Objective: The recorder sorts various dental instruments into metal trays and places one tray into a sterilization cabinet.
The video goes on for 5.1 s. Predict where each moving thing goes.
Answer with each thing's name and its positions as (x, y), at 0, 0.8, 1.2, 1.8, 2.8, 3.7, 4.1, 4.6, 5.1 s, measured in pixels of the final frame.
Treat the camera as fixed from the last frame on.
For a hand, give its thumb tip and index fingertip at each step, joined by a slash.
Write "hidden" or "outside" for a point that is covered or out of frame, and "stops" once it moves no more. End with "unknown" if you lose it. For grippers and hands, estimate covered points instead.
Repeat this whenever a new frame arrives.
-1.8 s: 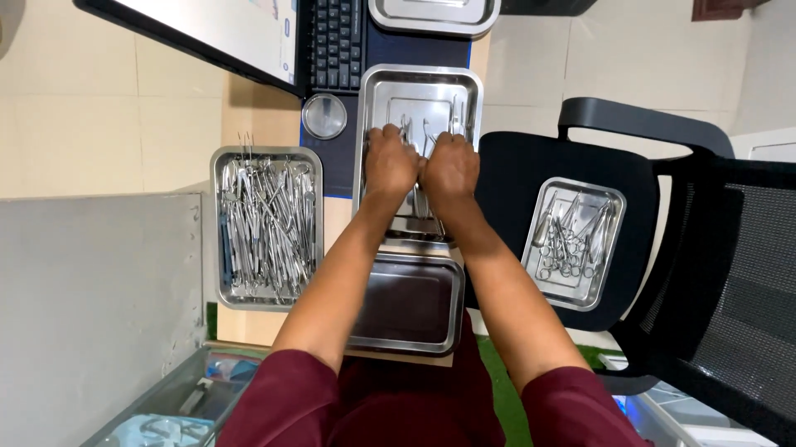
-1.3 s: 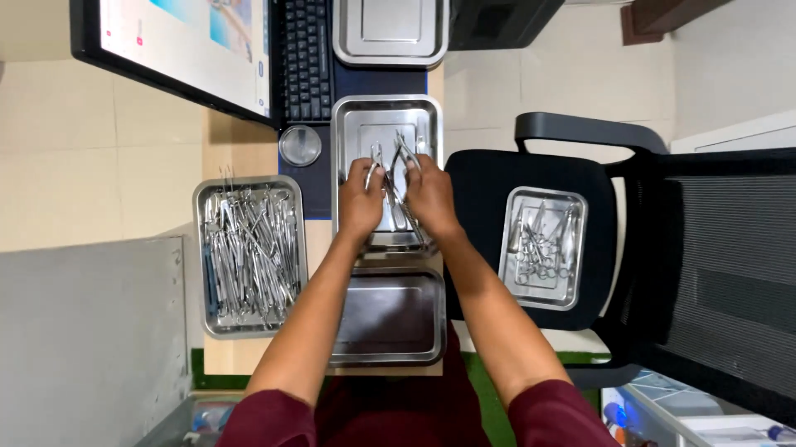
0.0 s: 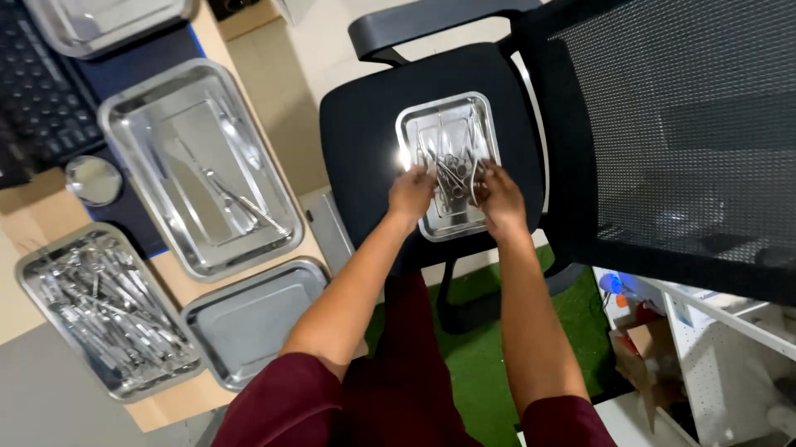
steel extraction forceps: (430, 168) (449, 172) (439, 168) (219, 177) (257, 177) (226, 179) stops
curved steel extraction forceps: (478, 176) (461, 167) (444, 166) (223, 141) (208, 136) (217, 129) stops
left hand: (435, 171)/(432, 167) (446, 174)/(449, 166) (437, 173)/(439, 161) (240, 185)/(210, 171) (223, 165)/(202, 141) (252, 194)/(230, 188) (223, 189)/(201, 172) (214, 164)/(203, 138) (217, 150)/(195, 136)
right hand: (490, 170)/(481, 159) (453, 173)/(461, 160) (433, 183)/(442, 146) (219, 159)/(225, 129) (218, 132)/(214, 122) (271, 203)/(262, 194) (233, 176)/(230, 153) (238, 162)/(230, 138) (242, 160)/(216, 150)

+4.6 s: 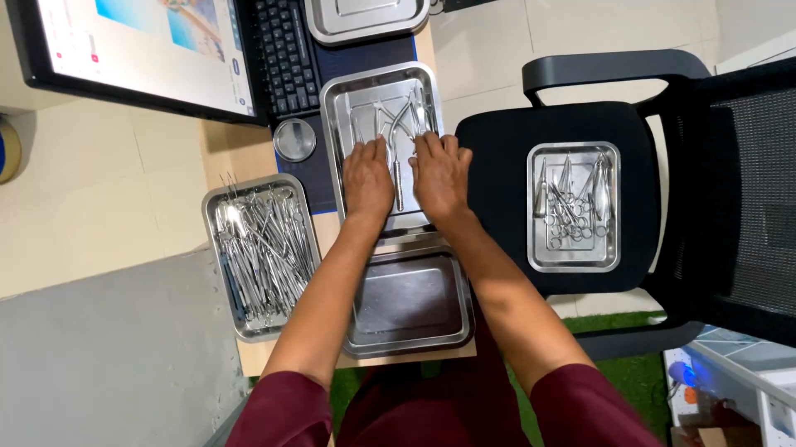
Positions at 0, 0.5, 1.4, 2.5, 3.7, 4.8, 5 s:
thick-handled dental elevator: (540, 196) (540, 196) hidden (531, 166) (386, 177) (390, 193) (390, 193)
thick-handled steel dental tool: (602, 192) (602, 192) (602, 192) (625, 208) (423, 161) (417, 184) (417, 184)
left hand: (380, 160)/(378, 134) (389, 148)/(374, 131) (416, 136)/(406, 111) (558, 185)/(548, 195) (404, 192)/(382, 172) (400, 247)/(394, 232) (366, 304)/(361, 292)
right hand: (412, 162)/(413, 139) (416, 161)/(396, 147) (558, 183)/(559, 184) (613, 218)/(623, 220) (424, 198)/(428, 198) (429, 234)/(417, 214) (441, 167)/(431, 156)

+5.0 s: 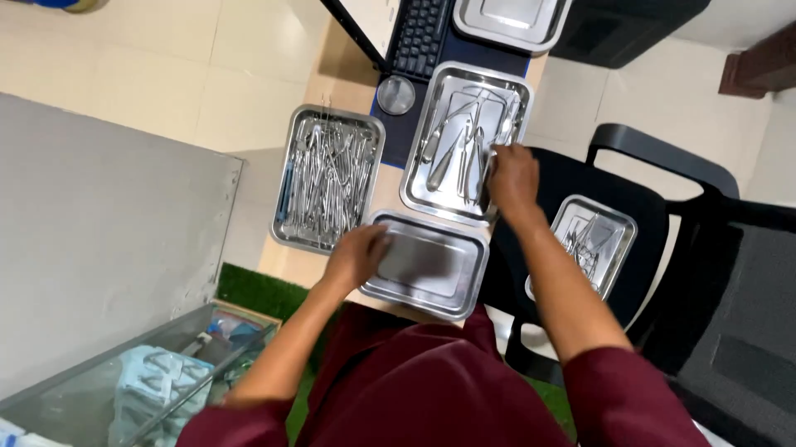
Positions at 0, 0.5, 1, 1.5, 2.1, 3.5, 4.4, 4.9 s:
long steel dental syringe: (504, 137) (493, 136) (493, 132) (465, 139) (486, 135) hidden hidden hidden
left hand: (384, 240)/(384, 229) (347, 241)/(348, 227) (408, 207)/(407, 196) (415, 110)/(441, 123) (457, 163)/(459, 158) (322, 214)/(327, 201) (315, 190)/(312, 170) (317, 180)/(317, 172)
right hand: (497, 161)/(494, 148) (489, 149)/(482, 142) (483, 142)/(476, 135) (491, 178)/(475, 170) (494, 170)/(487, 161) (416, 176)/(414, 164) (374, 285)/(379, 275) (376, 241)/(380, 234)

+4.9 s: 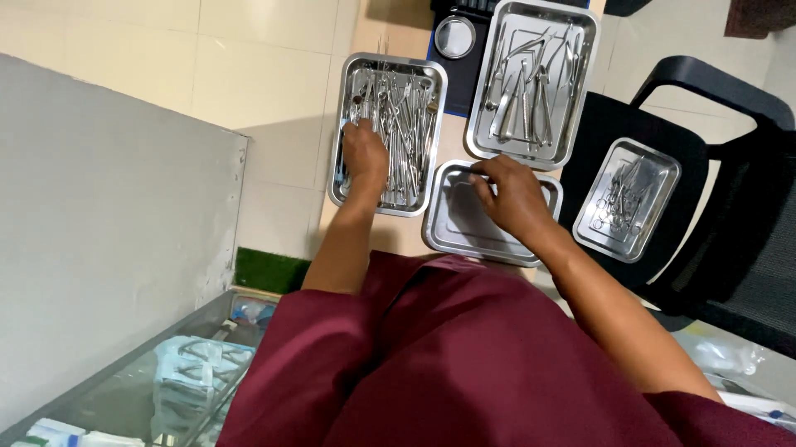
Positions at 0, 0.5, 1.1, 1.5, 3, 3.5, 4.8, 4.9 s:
thin double-ended dental probe: hidden hidden hidden (393, 147) (481, 187) (466, 205) (546, 142) (545, 144)
slim straight dental instrument: hidden hidden hidden hidden (431, 172) (446, 177) (477, 200) (476, 202)
left hand: (369, 133)/(367, 125) (365, 130)/(365, 124) (369, 136)/(372, 136) (391, 135)/(394, 124) (439, 166)/(437, 154) (455, 169)/(458, 158) (486, 189)/(492, 179) (486, 193)/(490, 181)
right hand: (474, 180)/(476, 172) (426, 186)/(425, 178) (437, 211)/(440, 203) (471, 213)/(470, 204) (483, 203)/(483, 202) (469, 216)/(470, 214) (539, 152)/(531, 151) (539, 155)/(530, 154)

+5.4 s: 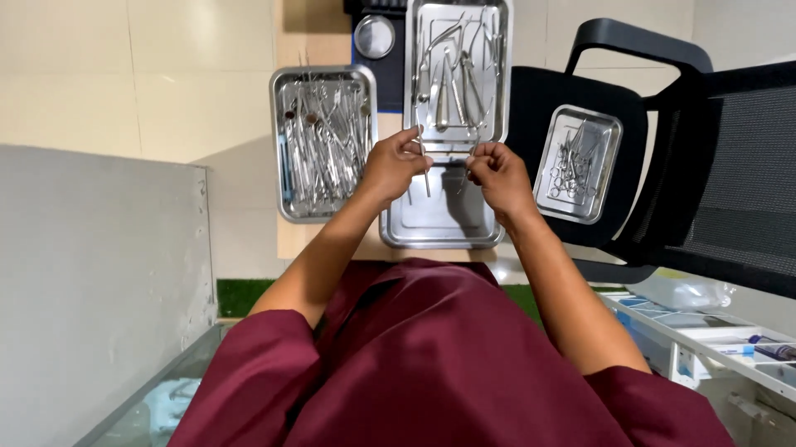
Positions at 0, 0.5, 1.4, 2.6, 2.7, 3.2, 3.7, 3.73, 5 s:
thin double-ended dental probe: (470, 161) (491, 97) (480, 103) hidden hidden hidden hidden hidden hidden
slim straight dental instrument: (423, 159) (458, 91) (457, 104) stops
thin pointed dental probe: hidden hidden hidden (335, 159) (336, 155) (366, 150) (427, 144) (432, 143) (491, 112)
dental mirror with reddish head: (318, 149) (318, 149) (318, 149) (318, 149) (318, 149) (317, 157) (312, 146) (311, 145) (438, 143)
left hand: (429, 161)/(419, 130) (471, 91)/(460, 69) (409, 131)/(401, 119) (314, 163)/(305, 156) (310, 157)/(302, 150) (310, 131)/(308, 126) (305, 119)/(304, 118) (303, 118)/(303, 117) (439, 102)/(433, 89)
right hand: (468, 159)/(471, 157) (493, 98)/(495, 96) (484, 102)/(485, 96) (330, 139)/(338, 143) (331, 140)/(337, 147) (366, 152)/(362, 159) (428, 148)/(420, 152) (433, 147)/(424, 151) (487, 99)/(484, 102)

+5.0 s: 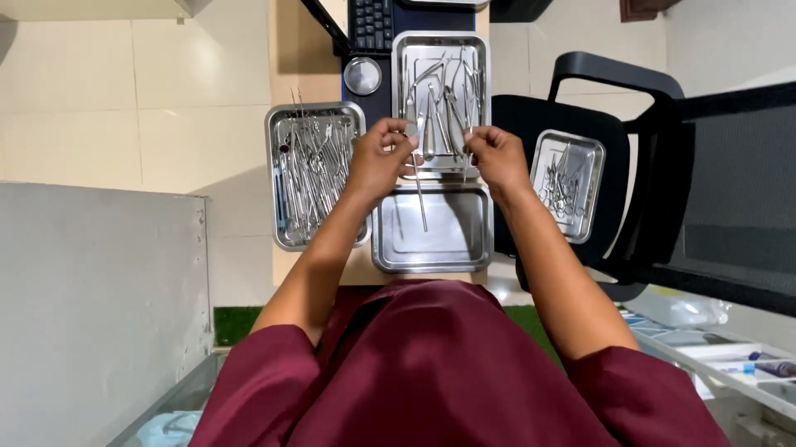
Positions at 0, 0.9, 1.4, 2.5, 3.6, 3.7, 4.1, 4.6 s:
dental mirror with reddish head: (417, 178) (423, 160) (441, 225) (420, 219) (439, 230) stops
round-headed steel dental mirror: (353, 179) (353, 179) (353, 179) (353, 179) (361, 198) (361, 198) (367, 204) (376, 213)
left hand: (415, 140)/(411, 127) (414, 145)/(407, 132) (416, 201)/(412, 183) (316, 214)/(308, 210) (356, 203)/(366, 201) (356, 204)/(367, 201) (364, 211)/(375, 208) (373, 220)/(376, 215)
right hand: (465, 135)/(462, 137) (433, 174)/(435, 172) (444, 232)/(446, 233) (423, 224)/(430, 223) (372, 231)/(372, 222) (372, 232)/(370, 220) (378, 235)/(380, 226) (383, 237)/(385, 228)

